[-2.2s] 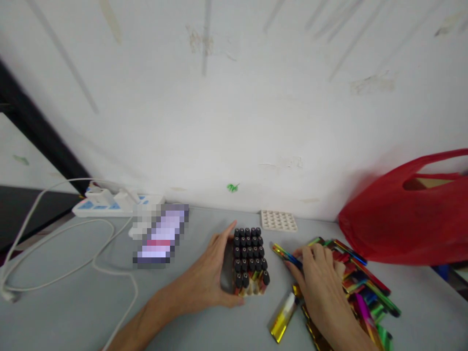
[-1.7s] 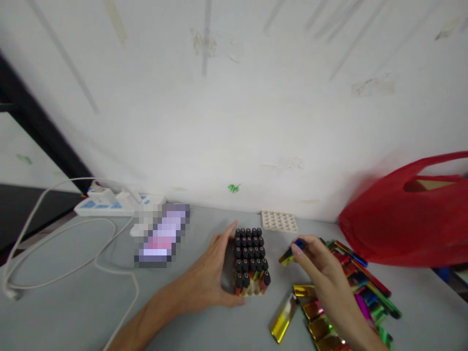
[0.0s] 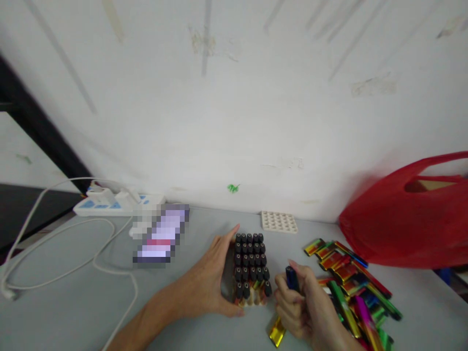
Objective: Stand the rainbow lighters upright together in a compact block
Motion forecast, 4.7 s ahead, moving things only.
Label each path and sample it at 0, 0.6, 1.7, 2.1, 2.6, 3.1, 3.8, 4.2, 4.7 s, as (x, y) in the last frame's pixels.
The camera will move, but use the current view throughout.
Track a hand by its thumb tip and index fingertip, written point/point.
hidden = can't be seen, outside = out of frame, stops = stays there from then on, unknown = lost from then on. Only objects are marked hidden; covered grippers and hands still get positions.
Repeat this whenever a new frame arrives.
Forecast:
blue and gold lighter: (292, 280) (280, 280) (258, 294) (256, 293) stops
green and gold lighter: (314, 247) (314, 247) (314, 247) (314, 247) (314, 247) (287, 255) (283, 260) (289, 256) (306, 272)
right hand: (285, 262)/(297, 300) (281, 277)/(279, 292) (260, 304)/(255, 292) (259, 302)/(253, 293) (298, 256)/(301, 238) (288, 264)/(283, 273) (280, 265)/(272, 263) (286, 255)/(275, 253) (300, 253)/(311, 293)

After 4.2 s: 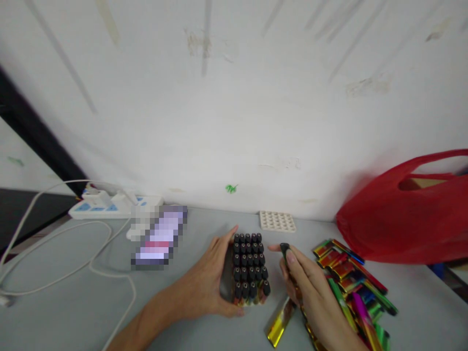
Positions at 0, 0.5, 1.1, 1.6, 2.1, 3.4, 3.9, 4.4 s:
tray filled with rainbow lighters: (250, 268) (250, 269) (250, 269) (250, 269) (249, 268) (250, 268) (251, 263) (248, 258)
green and gold lighter: (286, 255) (302, 270) (294, 274) (293, 276) (294, 270) (259, 287) hidden hidden
left hand: (243, 322)/(238, 226) (242, 320)/(238, 227) (241, 320)/(237, 228) (241, 320)/(238, 229) (242, 319)/(239, 228) (243, 319)/(240, 228) (246, 306)/(237, 226) (249, 306)/(229, 220)
right hand: (284, 254)/(273, 253) (298, 252)/(309, 292) (290, 255)/(298, 295) (288, 258)/(297, 297) (294, 252)/(287, 284) (268, 290)/(259, 283) (285, 267)/(276, 261) (271, 295)/(272, 247)

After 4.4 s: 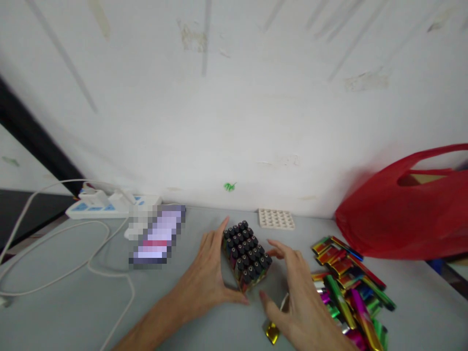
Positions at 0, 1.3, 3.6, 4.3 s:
tray filled with rainbow lighters: (246, 256) (243, 247) (234, 216) (240, 209)
left hand: (247, 304)/(227, 219) (242, 277)/(215, 206) (241, 232)/(203, 198) (240, 222)/(209, 190)
right hand: (270, 292)/(270, 245) (267, 285)/(263, 247) (279, 267)/(282, 234) (280, 265)/(279, 237)

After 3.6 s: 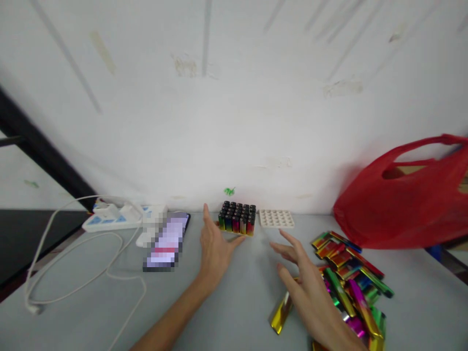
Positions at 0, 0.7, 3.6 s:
tray filled with rainbow lighters: (237, 218) (243, 211) (245, 211)
left hand: (243, 234)/(206, 204) (242, 223)/(210, 196) unknown

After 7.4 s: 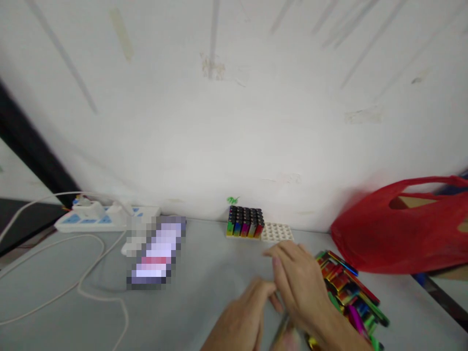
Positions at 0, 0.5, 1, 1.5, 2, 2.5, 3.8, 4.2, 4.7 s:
empty white plastic tray: (277, 232) (284, 239) (243, 270) (238, 279) (238, 285) (246, 309) (253, 317) stops
silver and gold lighter: (282, 333) (282, 333) (287, 327) (291, 321) (270, 315) (277, 283) (287, 274) (284, 281) (285, 286)
left hand: (274, 309)/(271, 290) (244, 281)/(253, 276) (247, 266)/(241, 255) (237, 274)/(237, 265) (237, 283)/(234, 273) (246, 295)/(251, 272) (241, 284)/(246, 271) (238, 282)/(245, 264) (242, 292)/(242, 270)
right hand: (271, 261)/(263, 264) (284, 247)/(284, 251) (240, 289)/(241, 304) (284, 343)/(275, 332) (265, 313)/(267, 307) (275, 267)/(258, 263) (281, 262)/(278, 281) (276, 264)/(270, 283) (284, 260)/(277, 301)

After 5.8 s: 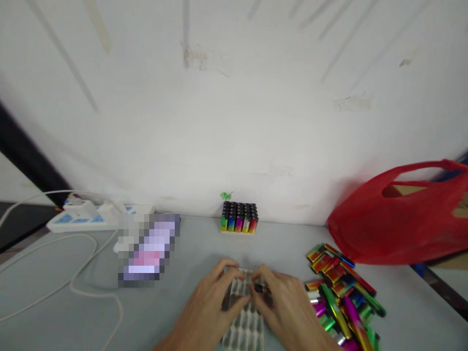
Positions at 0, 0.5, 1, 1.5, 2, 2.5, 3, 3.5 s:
empty white plastic tray: (244, 312) (243, 311) (243, 308) (242, 307) (242, 299) (241, 290) (256, 292) (254, 302)
silver and gold lighter: (263, 289) (285, 273) (284, 276) (279, 275) (281, 275) (278, 276) (291, 266) (291, 266)
left hand: (240, 298)/(248, 285) (240, 295)/(255, 284) (241, 298)/(261, 297) (236, 282)/(247, 277) (241, 319)/(252, 279) (248, 308)/(246, 265) (256, 284)/(254, 283) (260, 294)/(254, 292)
right hand: (255, 289)/(250, 281) (287, 247)/(270, 259) (281, 255)/(290, 295) (277, 255)/(276, 292) (281, 252)/(275, 288) (255, 274)/(262, 290) (267, 256)/(273, 280) (292, 247)/(278, 272)

